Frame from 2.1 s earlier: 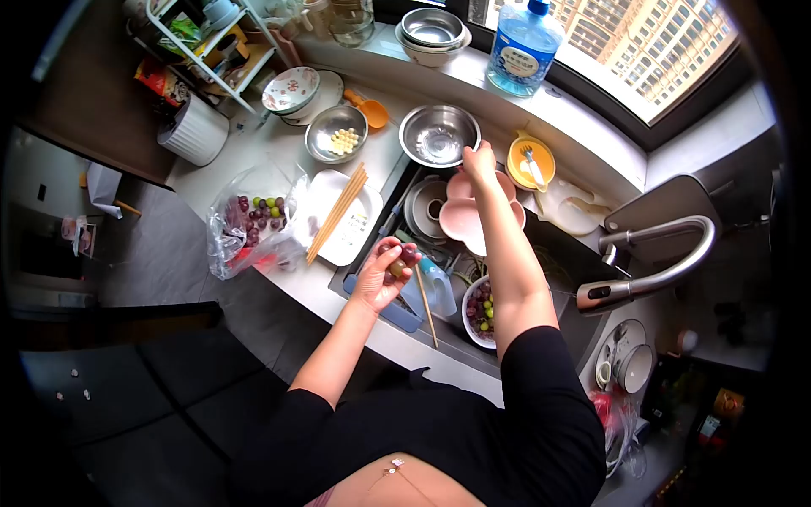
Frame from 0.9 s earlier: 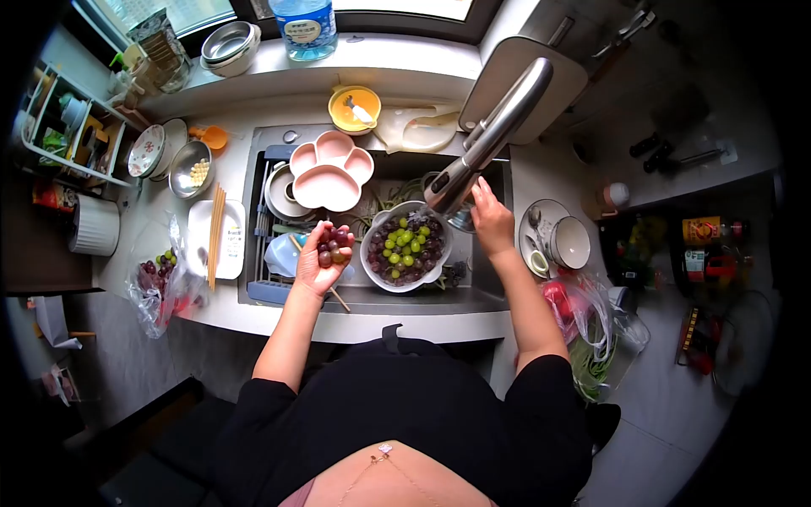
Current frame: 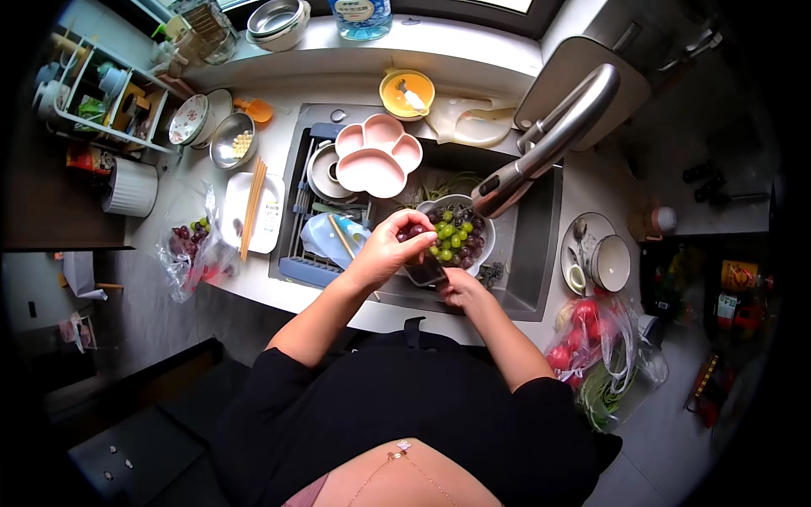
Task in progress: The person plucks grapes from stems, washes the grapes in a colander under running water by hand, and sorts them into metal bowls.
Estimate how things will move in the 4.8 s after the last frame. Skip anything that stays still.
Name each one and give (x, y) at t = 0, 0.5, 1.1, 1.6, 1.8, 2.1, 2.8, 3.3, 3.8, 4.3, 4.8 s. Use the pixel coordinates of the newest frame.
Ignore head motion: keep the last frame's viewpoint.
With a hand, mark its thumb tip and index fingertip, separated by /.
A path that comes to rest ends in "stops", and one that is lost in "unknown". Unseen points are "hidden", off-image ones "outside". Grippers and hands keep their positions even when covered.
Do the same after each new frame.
stainless steel bowl: (424, 265) (365, 179) (363, 163) stops
handful of red grapes: (413, 233) (383, 184) (376, 174) stops
handful of red grapes: hidden hidden hidden hidden hidden hidden (461, 232) (460, 226) (460, 219) (459, 213) (448, 212)
left hand: (432, 238)/(429, 230) (387, 191)/(385, 159) (327, 227)/(325, 212) (431, 245)/(432, 233) (447, 236)/(446, 219) (447, 244)/(440, 226) (451, 210)/(450, 203) (464, 213)/(464, 199) (463, 204)/(465, 197) (439, 193)/(439, 187) (430, 201)/(439, 202)
right hand: (433, 272)/(434, 272) (399, 191)/(404, 175) (448, 231)/(464, 215) (457, 244)/(462, 224) (457, 242)/(463, 222) (444, 260)/(463, 231) (463, 219)/(463, 212) (477, 197)/(468, 193) (470, 196)/(459, 192) (470, 198)/(463, 205) (454, 187)/(449, 198)

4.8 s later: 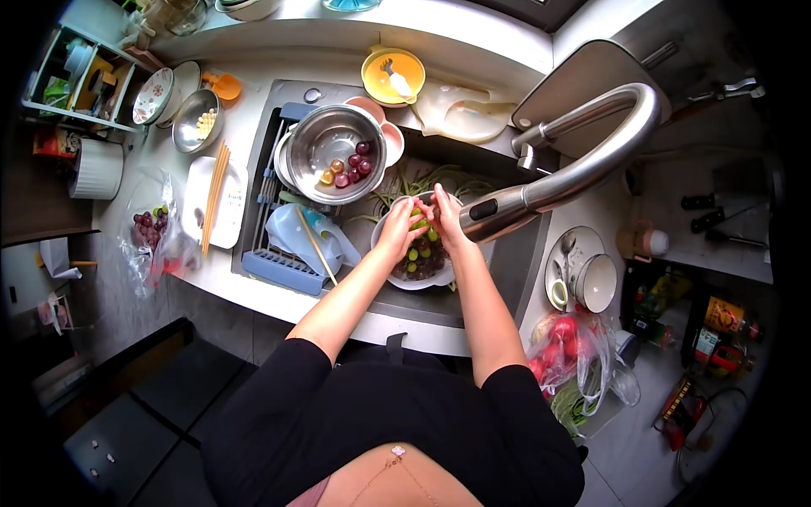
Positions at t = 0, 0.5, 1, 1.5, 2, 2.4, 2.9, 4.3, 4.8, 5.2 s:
handful of red grapes: (428, 213) (430, 226) (433, 239) (442, 221) (443, 220) (443, 218) (444, 216) (415, 229) (446, 229) (438, 222)
left hand: (408, 199)/(418, 201) (419, 269)/(428, 255) (432, 223)/(430, 211) (431, 195)/(450, 197) (457, 192)/(458, 202) (454, 201)/(452, 193) (443, 194)/(451, 196) (418, 206)/(425, 203) (456, 197)/(457, 217) (431, 207)/(434, 216)
right hand: (437, 186)/(430, 198) (436, 243)/(437, 239) (433, 229)/(436, 218) (453, 205)/(446, 204) (452, 197)/(445, 203) (451, 172)/(455, 172) (460, 196)/(454, 207) (434, 241)/(439, 230) (491, 218)/(481, 214) (470, 197)/(457, 191)

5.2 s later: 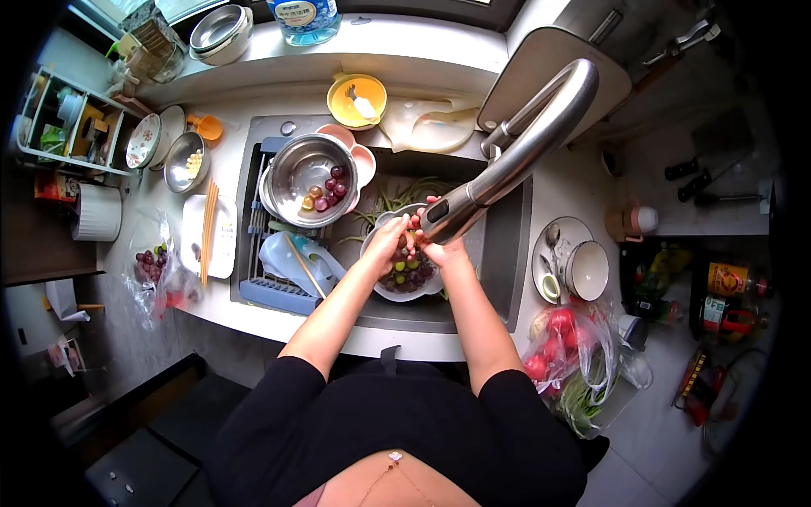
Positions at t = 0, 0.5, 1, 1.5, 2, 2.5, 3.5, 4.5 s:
handful of red grapes: (416, 232) (416, 235) (416, 238) (412, 236) (408, 234) (397, 243) (394, 236) (387, 239)
left hand: (407, 219)/(411, 227) (403, 215)/(415, 212) (412, 214)/(425, 212) (440, 206)/(461, 210) (399, 211)/(415, 204) (365, 223)/(381, 218) (369, 224)/(380, 222) (358, 226)/(370, 224)
right hand: (442, 204)/(429, 200) (396, 220)/(396, 214) (454, 223)/(453, 221) (403, 273)/(411, 248) (414, 268)/(410, 252) (435, 215)/(422, 213) (437, 202)/(423, 198) (435, 202)/(421, 208)

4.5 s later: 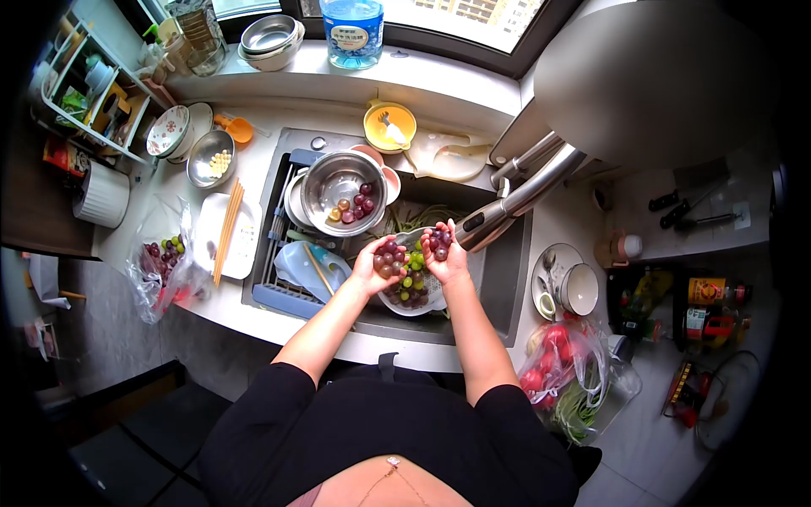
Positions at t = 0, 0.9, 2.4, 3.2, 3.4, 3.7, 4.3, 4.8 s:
handful of red grapes: (408, 253) (424, 249) (434, 241) (441, 247) (436, 255) (441, 246) (438, 261) (351, 193)
left hand: (383, 239)/(393, 238) (410, 226)/(421, 232) (430, 224)/(434, 216) (437, 214)/(451, 225) (439, 224)/(451, 236) (449, 212)/(463, 221) (452, 234)/(461, 244) (338, 189)/(338, 172)
right hand: (452, 224)/(440, 227) (466, 223)/(458, 218) (472, 222)/(459, 212) (475, 232)/(458, 228) (473, 230)/(455, 225) (482, 228)/(466, 220) (472, 230)/(457, 230) (353, 195)/(361, 181)

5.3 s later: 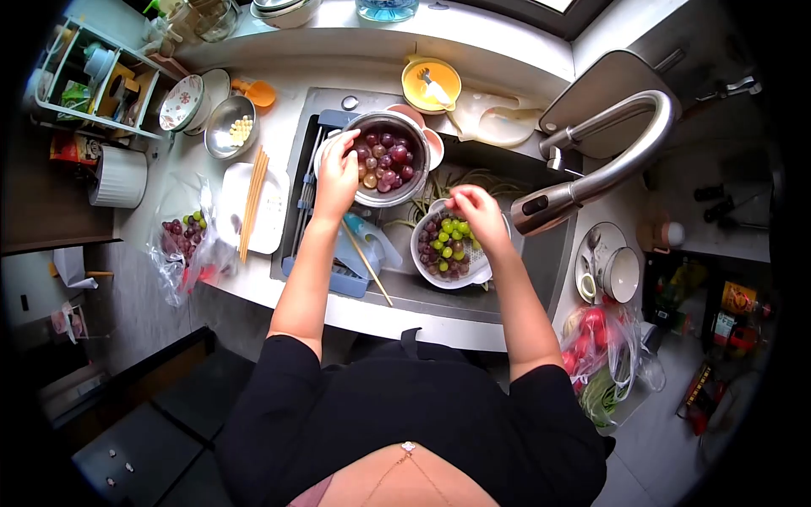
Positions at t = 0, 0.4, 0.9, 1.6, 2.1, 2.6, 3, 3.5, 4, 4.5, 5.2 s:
handful of red and green grapes: hidden hidden hidden hidden (460, 231) (482, 225) (474, 221) (475, 216) (477, 211) (468, 213) (471, 219)
left hand: (353, 153)/(355, 134) (431, 239)/(438, 232) (439, 256)/(433, 243) (443, 262)/(435, 237) (445, 253)/(441, 236) (427, 255)/(418, 245) (462, 220)/(459, 215) (480, 194)/(496, 193) (465, 189)/(485, 185) (452, 191)/(468, 193) (451, 196)/(462, 208)
right hand: (454, 197)/(451, 192) (440, 271)/(460, 249) (440, 255)/(457, 242) (459, 250)/(457, 242) (448, 233)/(460, 227) (501, 204)/(485, 200) (498, 198)/(486, 189) (483, 210)/(485, 194) (476, 212)/(489, 194) (499, 196)/(498, 194) (497, 204)/(489, 210)

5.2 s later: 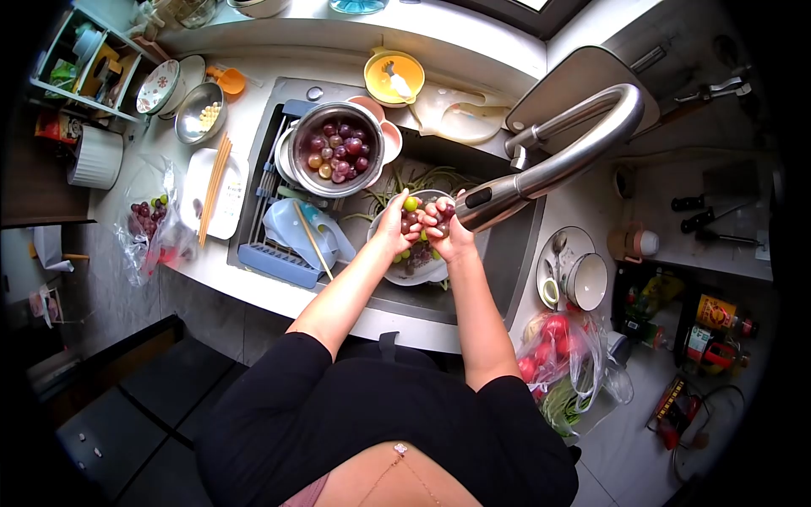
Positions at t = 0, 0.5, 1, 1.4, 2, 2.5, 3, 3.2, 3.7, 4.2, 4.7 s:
handful of red and green grapes: (424, 214) (426, 215) (436, 208) (445, 203) (437, 209) (442, 209) (439, 217) (437, 207) (441, 208) (444, 209) (346, 150)
left hand: (406, 190)/(417, 203) (421, 194)/(425, 196) (451, 176)/(463, 183) (441, 175)/(453, 176) (440, 189)/(439, 187) (449, 210)/(452, 196) (426, 184)/(434, 202) (445, 195)/(453, 195) (439, 206)/(444, 194) (432, 188)/(442, 178) (324, 136)/(337, 128)
right hand: (450, 199)/(442, 205) (453, 195)/(449, 179) (451, 196)/(454, 190) (456, 184)/(455, 182) (452, 200)/(445, 193) (458, 198)/(454, 189) (466, 200)/(452, 208) (459, 196)/(453, 182) (444, 198)/(438, 192) (471, 196)/(456, 198) (370, 137)/(358, 136)

